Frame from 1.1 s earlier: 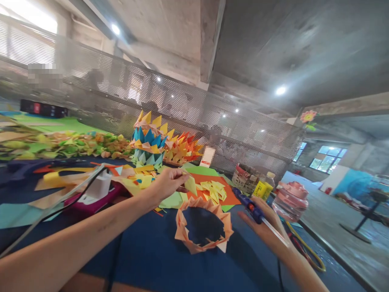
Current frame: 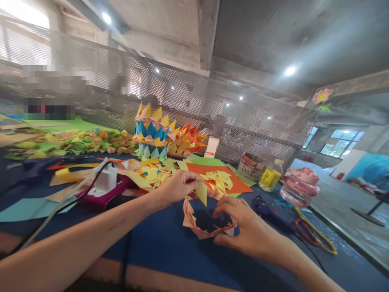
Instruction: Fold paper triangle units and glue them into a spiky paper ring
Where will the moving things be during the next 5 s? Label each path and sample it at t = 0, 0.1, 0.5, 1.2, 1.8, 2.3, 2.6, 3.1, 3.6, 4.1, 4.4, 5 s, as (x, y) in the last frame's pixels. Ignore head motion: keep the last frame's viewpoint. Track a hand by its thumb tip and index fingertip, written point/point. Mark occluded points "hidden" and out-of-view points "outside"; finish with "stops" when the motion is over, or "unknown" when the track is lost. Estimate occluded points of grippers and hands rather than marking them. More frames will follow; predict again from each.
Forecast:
peach spiky paper ring: (210, 216) (209, 217) (209, 215) (223, 209) (222, 211) stops
yellow folded paper triangle: (201, 192) (202, 195) (205, 205) (211, 219) (210, 222) (212, 223) (213, 223) (210, 222) stops
left hand: (207, 185)/(205, 190) (207, 186)/(208, 192) (206, 196)/(212, 203) (213, 213)/(217, 222) (210, 214)/(215, 225) (214, 214)/(216, 224) (214, 216)/(217, 227) (208, 234)/(228, 221) (209, 231)/(230, 220) (208, 228)/(231, 210) (207, 227)/(227, 204) (206, 228)/(202, 231)
right hand: (216, 237)/(216, 220) (211, 246)/(210, 228) (207, 237)/(210, 242) (220, 242)/(211, 247) (211, 230)/(214, 238) (211, 229)/(215, 236) (211, 227)/(216, 238) (211, 227)/(209, 232) (212, 227)/(212, 236) (213, 227)/(212, 232) stops

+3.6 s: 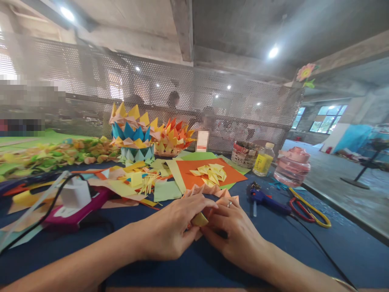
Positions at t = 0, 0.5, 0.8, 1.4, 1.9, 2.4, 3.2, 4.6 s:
peach spiky paper ring: (210, 210) (210, 210) (209, 210) (210, 208) (210, 209) (209, 209) (205, 200) (202, 204)
yellow folded paper triangle: (199, 220) (200, 219) (201, 217) (202, 217) (201, 223) (200, 218) (196, 204) hidden
left hand: (199, 230)/(221, 214) (198, 227)/(221, 203) (197, 226)/(216, 198) (198, 226)/(194, 231) (195, 229)/(186, 233) (197, 228)/(192, 232) (186, 207)/(188, 213) (208, 214)/(212, 216)
right hand: (204, 225)/(205, 234) (204, 224)/(205, 229) (204, 222)/(206, 230) (204, 224)/(205, 228) (198, 224)/(205, 235) (200, 227)/(204, 229) (204, 226)/(201, 217) (216, 208)/(223, 210)

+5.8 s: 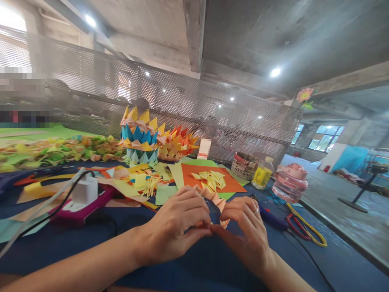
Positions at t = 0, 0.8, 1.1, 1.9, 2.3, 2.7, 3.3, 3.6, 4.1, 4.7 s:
left hand: (213, 226)/(210, 229) (212, 225)/(209, 234) (214, 227)/(218, 232) (214, 229)/(221, 234) (214, 229)/(215, 234) (213, 229)/(213, 237) (214, 233)/(216, 235) (212, 230)/(216, 238) (213, 226)/(215, 234) (204, 217)/(206, 228)
right hand: (214, 223)/(222, 222) (213, 222)/(222, 221) (216, 221)/(222, 221) (214, 224)/(220, 221) (214, 224)/(221, 220) (214, 225)/(221, 221) (210, 229)/(220, 221) (211, 226)/(219, 221) (210, 224)/(218, 217) (213, 222)/(220, 214)

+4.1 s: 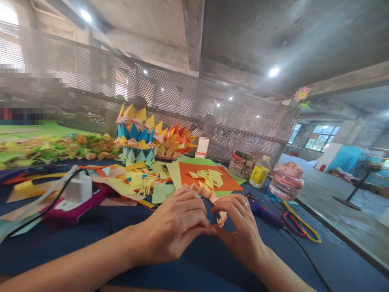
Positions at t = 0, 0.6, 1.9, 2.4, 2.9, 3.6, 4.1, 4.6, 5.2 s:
dark blue hot glue gun: (267, 216) (267, 216) (259, 207) (267, 201) (256, 167) (233, 175) (232, 179) (231, 183) (236, 183)
peach spiky paper ring: (203, 208) (203, 208) (190, 204) stops
yellow folded paper triangle: hidden hidden hidden hidden (191, 162) (206, 177) (213, 178) (213, 192) (210, 179)
left hand: (209, 224)/(211, 232) (200, 215)/(202, 226) (201, 163)/(201, 162) (198, 169)/(196, 167) (196, 161)/(199, 160) (198, 166)/(200, 170) (202, 175)/(212, 168) (209, 188)/(219, 185) (210, 186)/(212, 185)
right hand: (206, 222)/(214, 215) (210, 220)/(216, 212) (265, 214)/(261, 204) (263, 204)/(262, 201) (237, 171)/(239, 179) (218, 175)/(214, 180) unknown

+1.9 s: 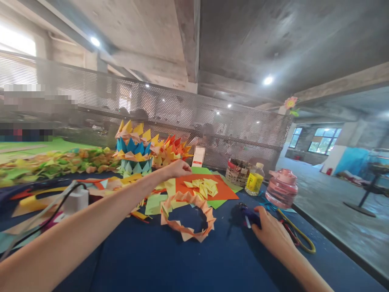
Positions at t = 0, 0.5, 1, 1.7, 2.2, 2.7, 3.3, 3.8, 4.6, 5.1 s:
dark blue hot glue gun: (250, 215) (255, 208) (237, 176) (215, 184) (214, 188) (212, 192) (216, 191) (215, 192) (211, 193) (200, 200)
yellow folded paper triangle: hidden hidden (182, 172) (193, 187) (198, 187) (199, 201) (197, 189) (196, 190) (184, 188) (180, 180)
left hand: (194, 173)/(194, 172) (192, 178)/(191, 176) (186, 171)/(190, 170) (186, 176)/(187, 180) (189, 185)/(197, 178) (194, 197)/(204, 194) (196, 195)/(199, 194) (197, 194)/(196, 198) (189, 182)/(186, 185) (183, 175)/(182, 176)
right hand: (257, 222)/(253, 212) (252, 212)/(252, 209) (223, 180)/(226, 187) (204, 184)/(202, 189) unknown

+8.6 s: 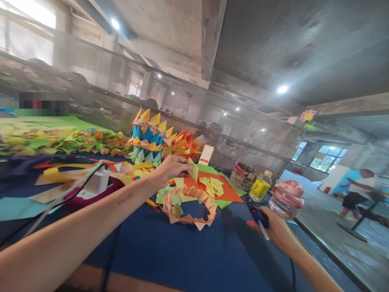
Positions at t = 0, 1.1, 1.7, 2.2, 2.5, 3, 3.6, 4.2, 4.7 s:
dark blue hot glue gun: (257, 216) (268, 230) stops
peach spiky paper ring: (190, 208) (190, 207) (195, 212) (198, 214) (196, 213) stops
yellow folded paper triangle: (177, 208) (176, 209) (175, 242) (173, 250) (176, 245) (179, 239) (178, 242) (179, 239) (182, 222)
yellow folded paper triangle: (193, 170) (191, 180) (194, 194) (196, 214) (197, 216) (194, 221) (196, 222) (199, 223) (199, 219)
left hand: (196, 167)/(196, 167) (195, 177)/(193, 179) (195, 190)/(196, 197) (196, 213)/(197, 222) (197, 215)/(197, 225) (195, 214)/(190, 228) (197, 218)/(189, 231) (204, 213)/(196, 229) (197, 232)/(199, 217)
right hand: (248, 221)/(255, 219) (214, 221)/(212, 212) (199, 226)/(196, 239) (196, 231)/(194, 244) (196, 228)/(194, 241) (191, 230)/(198, 234) (190, 231)/(199, 237) (191, 231)/(199, 236) (194, 226)/(201, 236)

